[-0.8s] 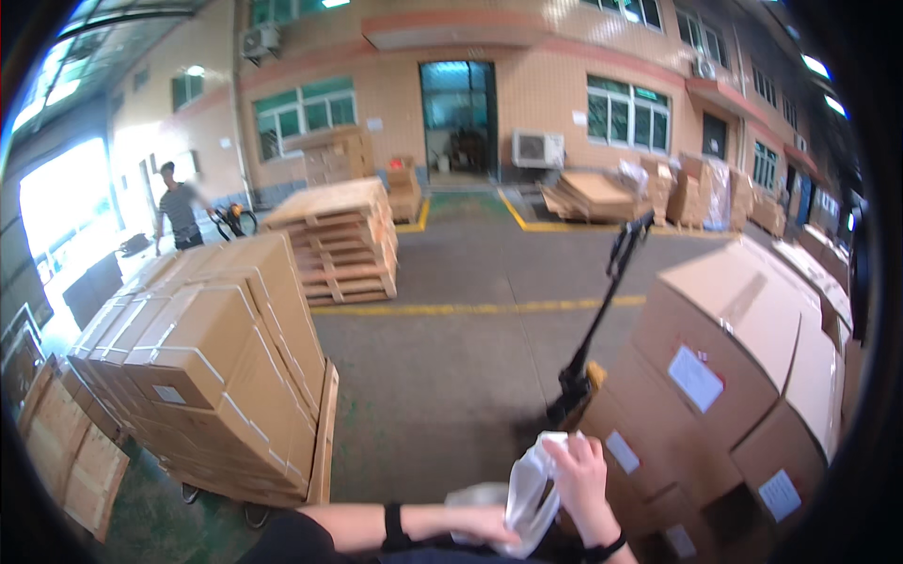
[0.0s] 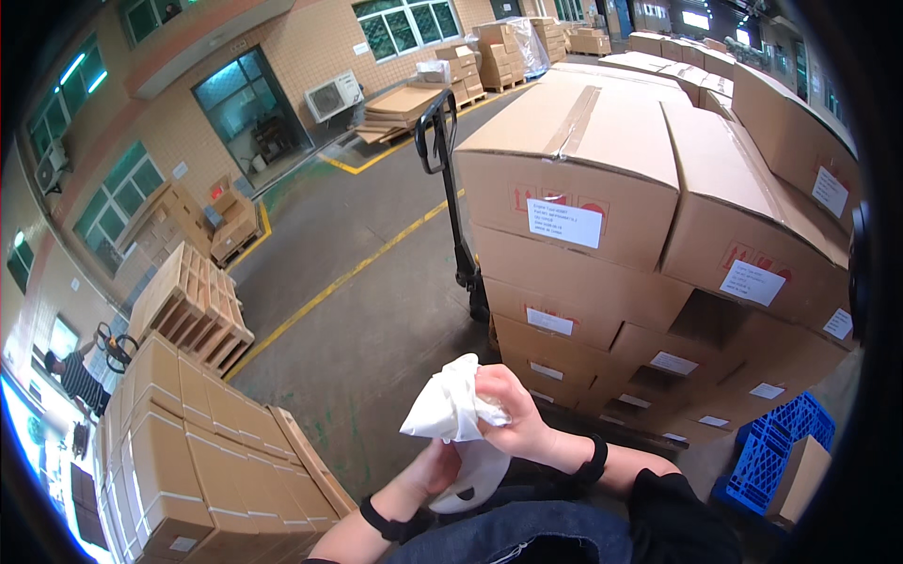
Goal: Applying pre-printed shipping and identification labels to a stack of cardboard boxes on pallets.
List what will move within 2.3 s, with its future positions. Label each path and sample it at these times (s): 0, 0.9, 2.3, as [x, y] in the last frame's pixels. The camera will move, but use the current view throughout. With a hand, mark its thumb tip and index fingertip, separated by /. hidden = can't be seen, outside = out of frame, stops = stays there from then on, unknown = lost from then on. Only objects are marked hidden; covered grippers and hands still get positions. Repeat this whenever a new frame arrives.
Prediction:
white label backing paper: [459, 420] [455, 409] [388, 324]
left hand: [442, 428]/[478, 413] [426, 427]/[470, 386] [368, 335]/[372, 317]
right hand: [471, 408]/[465, 372] [467, 427]/[468, 396] [390, 332]/[400, 322]

